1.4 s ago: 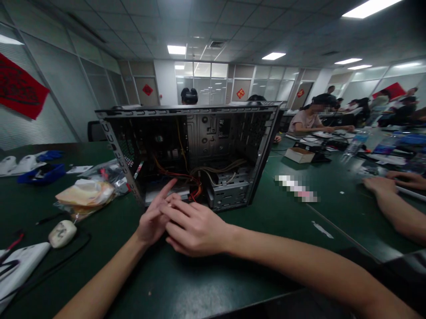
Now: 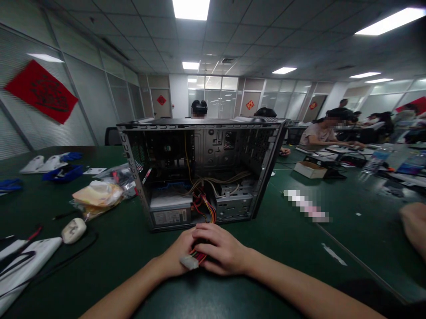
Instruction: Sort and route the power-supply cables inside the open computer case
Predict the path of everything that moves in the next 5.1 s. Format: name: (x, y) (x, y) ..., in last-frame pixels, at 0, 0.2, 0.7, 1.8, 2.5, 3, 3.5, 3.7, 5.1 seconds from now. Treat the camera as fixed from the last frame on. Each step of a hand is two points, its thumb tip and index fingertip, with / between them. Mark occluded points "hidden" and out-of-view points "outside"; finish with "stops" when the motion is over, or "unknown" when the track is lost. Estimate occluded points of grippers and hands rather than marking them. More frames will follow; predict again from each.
multicolored power cable bundle with white 24-pin connector: (192, 261) (192, 258) (208, 225) (208, 213) (208, 215) (207, 219) (204, 221) stops
left hand: (212, 259)/(218, 241) (210, 253)/(216, 245) (202, 235)/(208, 237) (206, 227)/(206, 229) (206, 227)/(207, 229) (207, 229)/(208, 230) stops
right hand: (203, 263)/(195, 251) (204, 256)/(195, 249) (213, 231)/(206, 233) (211, 222)/(208, 228) (211, 223)/(205, 227) (210, 225)/(203, 229) (209, 228)/(208, 235) stops

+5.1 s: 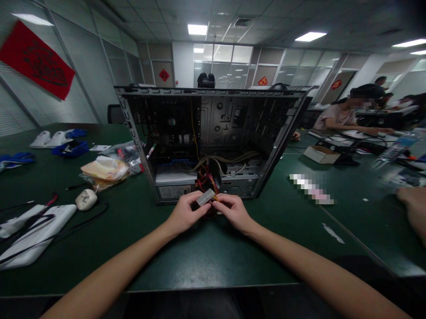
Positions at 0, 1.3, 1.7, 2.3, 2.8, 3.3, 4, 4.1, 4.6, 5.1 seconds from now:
multicolored power cable bundle with white 24-pin connector: (206, 198) (202, 202) (202, 201) (200, 203) (200, 204) (198, 206) (198, 207) (198, 207) (196, 211) (203, 217)
left hand: (210, 205)/(210, 207) (210, 206)/(209, 210) (211, 205)/(210, 206) (210, 206)/(207, 210) (210, 206)/(207, 210) (208, 208)/(208, 209) (211, 209)/(210, 209) (210, 209)/(210, 210) (211, 212)/(208, 214) (209, 211)/(204, 220)
right hand: (213, 204)/(210, 208) (213, 205)/(211, 209) (215, 202)/(212, 205) (214, 203)/(210, 207) (214, 205)/(209, 209) (214, 209)/(208, 212) (214, 208)/(211, 212) (214, 207)/(211, 212) (210, 218)/(205, 213) (206, 227)/(206, 225)

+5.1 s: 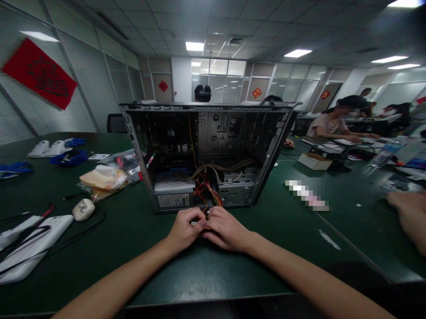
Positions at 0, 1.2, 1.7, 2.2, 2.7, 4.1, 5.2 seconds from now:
multicolored power cable bundle with white 24-pin connector: (202, 225) (243, 196) (178, 167) (164, 153) (164, 151) (170, 163) (217, 212)
left hand: (208, 219)/(203, 228) (197, 205)/(199, 227) (202, 210)/(200, 232) (202, 214)/(199, 238) (203, 219)/(200, 239) (177, 184)/(184, 179) (210, 226)/(211, 230)
right hand: (205, 236)/(206, 233) (243, 204)/(241, 212) (185, 174)/(188, 177) (167, 157)/(171, 154) (168, 153)/(174, 156) (188, 200)/(194, 200) (210, 221)/(212, 228)

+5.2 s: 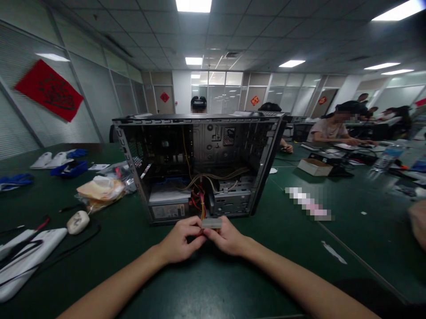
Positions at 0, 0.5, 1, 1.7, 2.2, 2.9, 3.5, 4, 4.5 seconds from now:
multicolored power cable bundle with white 24-pin connector: (211, 224) (217, 219) (218, 219) (219, 219) (216, 219) (217, 220) (212, 216) (210, 216) (208, 218)
left hand: (205, 239)/(206, 243) (205, 231)/(211, 237) (205, 229)/(209, 233) (209, 229)/(211, 231) (206, 227)/(208, 231) (208, 228)/(208, 233) (207, 225)/(207, 230) (206, 227)/(207, 227) (203, 225)/(202, 230)
right hand: (204, 234)/(207, 242) (211, 222)/(211, 234) (212, 223)/(210, 234) (213, 223)/(211, 234) (212, 223)/(211, 234) (213, 225)/(208, 235) (213, 223)/(216, 243) (208, 228)/(212, 237) (207, 229)/(212, 238)

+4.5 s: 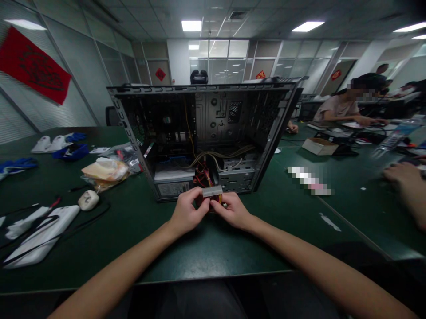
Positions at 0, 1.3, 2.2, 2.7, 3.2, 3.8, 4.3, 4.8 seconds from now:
multicolored power cable bundle with white 24-pin connector: (212, 192) (211, 192) (220, 189) (239, 191) (235, 196) (214, 178) (204, 177) (193, 172)
left hand: (207, 199)/(206, 203) (208, 199)/(209, 201) (217, 210)/(218, 202) (251, 246)/(232, 216) (249, 246)/(239, 226) (215, 183)/(217, 188) (207, 188)/(210, 179) (200, 193)/(206, 200)
right hand: (211, 203)/(216, 211) (212, 201)/(214, 210) (219, 198)/(223, 208) (243, 189)/(237, 192) (235, 196)/(235, 201) (215, 189)/(217, 197) (209, 185)/(214, 197) (199, 187)/(196, 187)

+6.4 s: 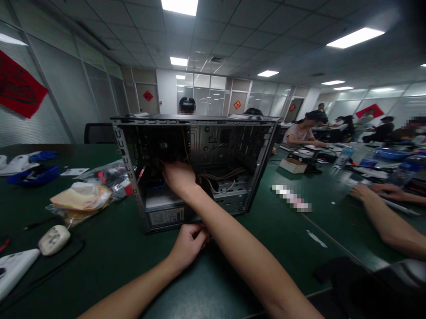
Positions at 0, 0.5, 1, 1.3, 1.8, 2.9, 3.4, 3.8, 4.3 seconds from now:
multicolored power cable bundle with white 24-pin connector: (162, 165) (156, 166) (159, 165) (164, 172) (164, 172) (167, 181) (207, 241) (218, 251) (214, 244)
left hand: (208, 229)/(206, 244) (209, 230)/(204, 242) (182, 200)/(185, 192) (174, 195)/(178, 185) (172, 194)/(177, 184) (161, 187)/(171, 191) (218, 244)/(222, 249) (223, 249)/(230, 247) (222, 246)/(227, 253)
right hand: (166, 169)/(168, 171) (163, 169)/(164, 172) (160, 167)/(165, 171) (201, 204)/(204, 204) (207, 231)/(214, 232) (208, 227)/(216, 229) stops

